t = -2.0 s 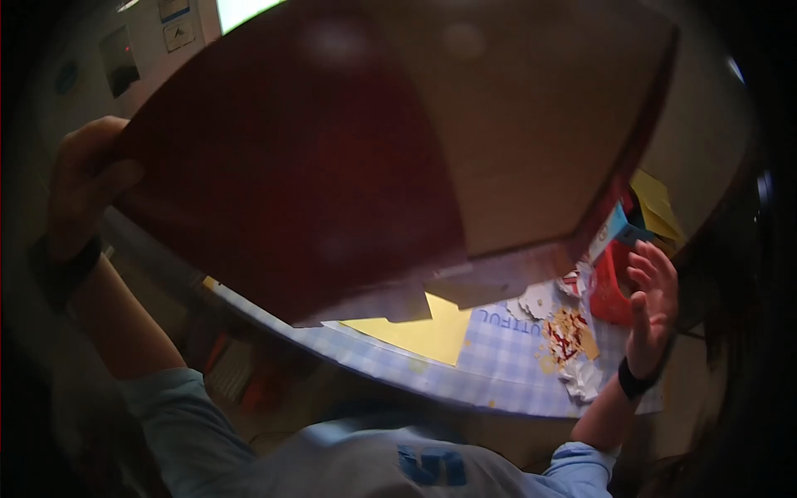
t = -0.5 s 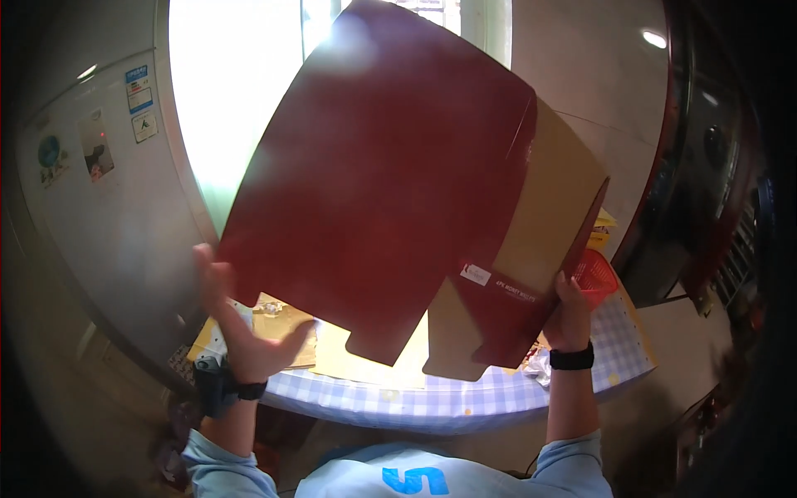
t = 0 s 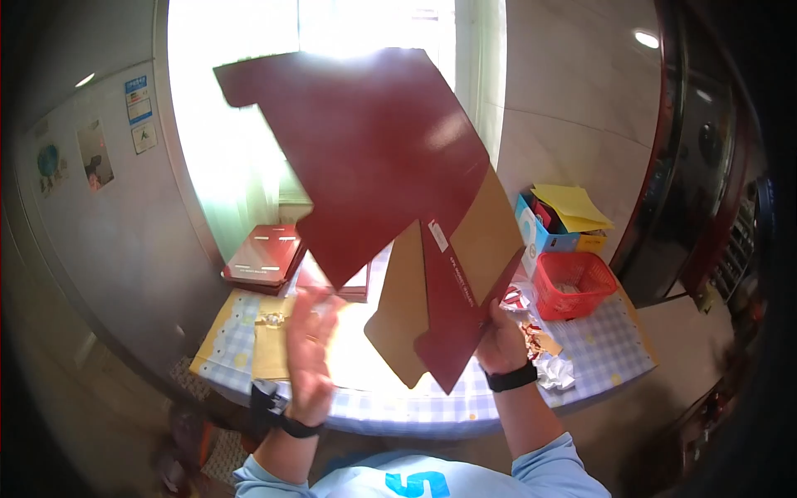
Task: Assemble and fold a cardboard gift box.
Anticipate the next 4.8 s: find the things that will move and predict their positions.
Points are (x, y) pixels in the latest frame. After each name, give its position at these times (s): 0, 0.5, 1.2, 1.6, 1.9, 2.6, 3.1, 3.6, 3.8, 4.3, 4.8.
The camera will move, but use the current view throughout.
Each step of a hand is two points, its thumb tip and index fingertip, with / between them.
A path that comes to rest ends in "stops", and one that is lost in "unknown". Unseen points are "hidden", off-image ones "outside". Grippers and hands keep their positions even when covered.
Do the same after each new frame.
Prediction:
red cardboard gift box: (392, 212) (386, 216) (392, 278) (422, 266) (423, 280) (413, 301) (416, 300) (415, 290) (414, 286) (418, 284) (424, 280)
left hand: (330, 385)/(296, 285) (280, 261)/(278, 238) (329, 198)/(332, 202) (291, 145)/(295, 147) (288, 157)/(293, 154) (303, 227)/(321, 210) (308, 281)/(298, 258) (304, 335)/(297, 278) (315, 354)/(301, 301) (332, 329)/(318, 312) (350, 318)/(344, 282)
right hand: (494, 299)/(479, 287) (430, 342)/(428, 346) (421, 328)/(443, 284) (436, 391)/(477, 376) (430, 417)/(466, 407) (446, 404)/(454, 379) (453, 397)/(473, 385) (456, 380)/(480, 356) (464, 379)/(481, 355) (479, 350)/(494, 338) (487, 329)/(498, 316)

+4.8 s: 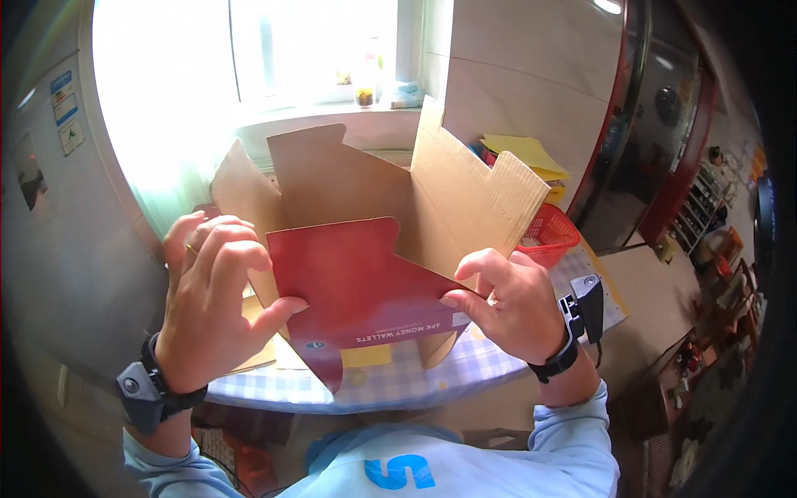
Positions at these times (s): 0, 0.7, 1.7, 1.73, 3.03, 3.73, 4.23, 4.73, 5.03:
red cardboard gift box: (367, 249) (383, 243) (384, 241) (387, 242) (422, 226) (398, 241) (406, 243) (410, 234) (408, 234)
left hand: (290, 302)/(274, 262) (325, 347)/(306, 276) (422, 351)/(423, 322) (424, 344)/(427, 318) (440, 368)/(451, 331) (268, 179)/(285, 105) (359, 323)/(382, 248) (419, 352)/(426, 282) (417, 353)/(424, 294)
right hand: (448, 297)/(459, 282) (452, 349)/(440, 287) (452, 326)/(431, 277) (453, 326)/(432, 279) (465, 333)/(453, 275) (468, 345)/(457, 291) (474, 346)/(453, 297) (476, 344)/(469, 295) (480, 343)/(477, 308)

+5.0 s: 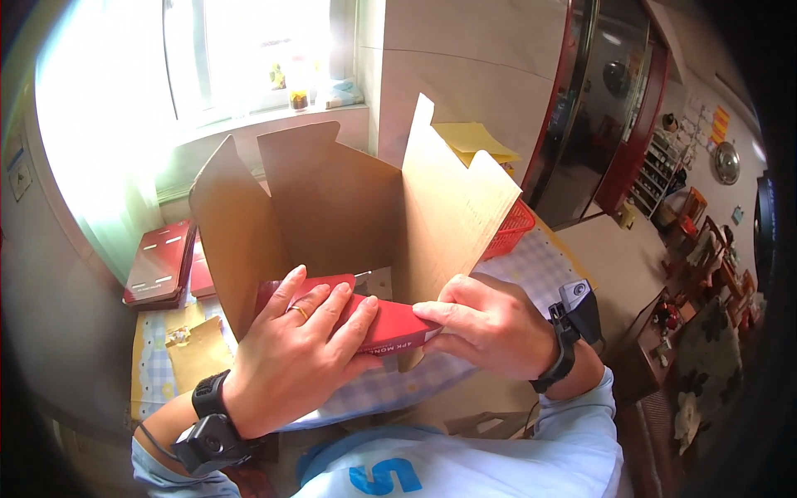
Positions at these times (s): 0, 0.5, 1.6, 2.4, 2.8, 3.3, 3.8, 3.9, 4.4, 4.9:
red cardboard gift box: (342, 243) (343, 244) (347, 241) (345, 242) (338, 245) (338, 239) (332, 228) (333, 229) (332, 232) (321, 229)
left hand: (371, 365)/(367, 305) (372, 363)/(364, 305) (369, 354)/(360, 300) (318, 353)/(287, 305) (320, 344)/(291, 311) (310, 341)/(284, 308) (314, 337)/(287, 307) (313, 337)/(287, 308) (307, 333)/(288, 305) (295, 321)/(268, 298)
right hand: (436, 347)/(427, 312) (438, 341)/(435, 302) (431, 334)/(439, 311) (436, 333)/(439, 303) (437, 329)/(439, 309) (447, 315)/(454, 292) (441, 312)/(442, 287) (439, 311)/(441, 287) (435, 309)/(439, 286) (420, 297)/(425, 266)

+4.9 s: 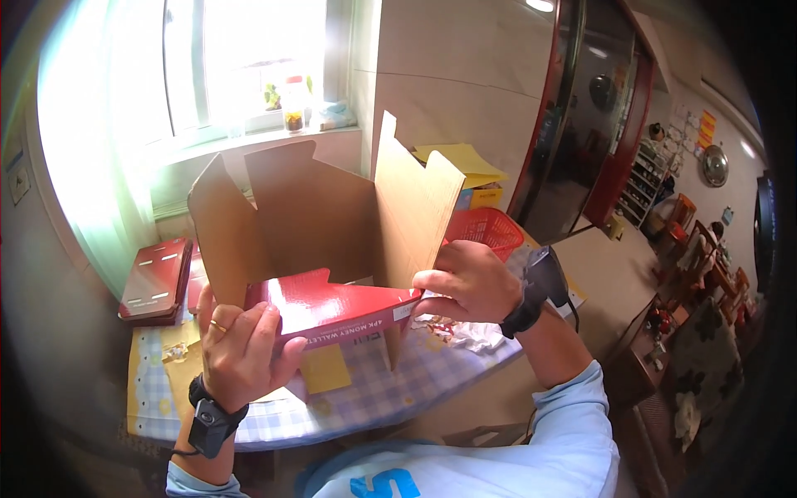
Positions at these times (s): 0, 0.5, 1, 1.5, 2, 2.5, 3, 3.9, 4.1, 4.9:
red cardboard gift box: (321, 249) (327, 249) (325, 248) (325, 252) (323, 254) (323, 257) (316, 253) (315, 274) (331, 271) (347, 272)
left hand: (297, 336)/(271, 314) (305, 333)/(273, 315) (298, 333)/(274, 314) (307, 334)/(279, 313) (306, 334)/(277, 312) (305, 337)/(277, 308) (305, 337)/(260, 283) (308, 325)/(278, 297) (311, 325)/(280, 301) (272, 308)/(272, 224)
right hand: (416, 312)/(419, 283) (418, 308)/(430, 289) (417, 308)/(421, 279) (422, 308)/(428, 285) (419, 310)/(424, 285) (422, 292)/(454, 225) (409, 261)/(409, 197) (309, 249)/(309, 240) (312, 253)/(315, 247) (306, 251)/(312, 233)

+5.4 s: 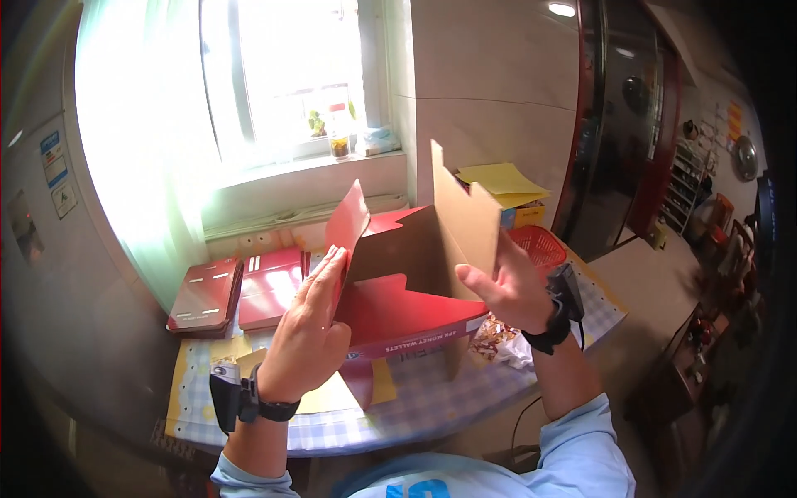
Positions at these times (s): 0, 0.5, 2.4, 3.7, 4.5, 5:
left hand: (328, 325)/(341, 252) (318, 299)/(311, 236) (346, 313)/(365, 251) (376, 322)/(372, 264) (427, 352)/(400, 285) (418, 350)/(393, 288)
right hand: (464, 272)/(467, 213) (428, 319)/(413, 261) (417, 315)/(411, 239) (411, 248)/(406, 226) (381, 247)/(393, 216) (385, 233)/(397, 223)

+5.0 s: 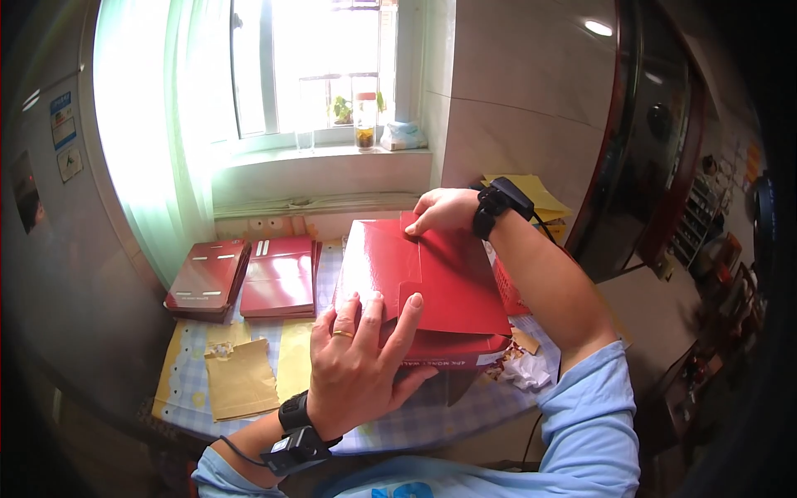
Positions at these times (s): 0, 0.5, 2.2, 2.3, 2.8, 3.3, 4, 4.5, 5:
left hand: (432, 366)/(416, 299) (438, 370)/(413, 299) (425, 378)/(439, 325) (423, 373)/(435, 317) (420, 372)/(431, 316) (423, 371)/(423, 301) (424, 366)/(421, 312) stops
right hand: (407, 235)/(420, 225) (409, 240)/(423, 226) (390, 241)/(403, 212) (406, 230)/(413, 207) (474, 383)/(486, 362) (471, 382)/(482, 358) (477, 357)/(489, 286) (480, 274)/(467, 243) (406, 232)/(420, 221)

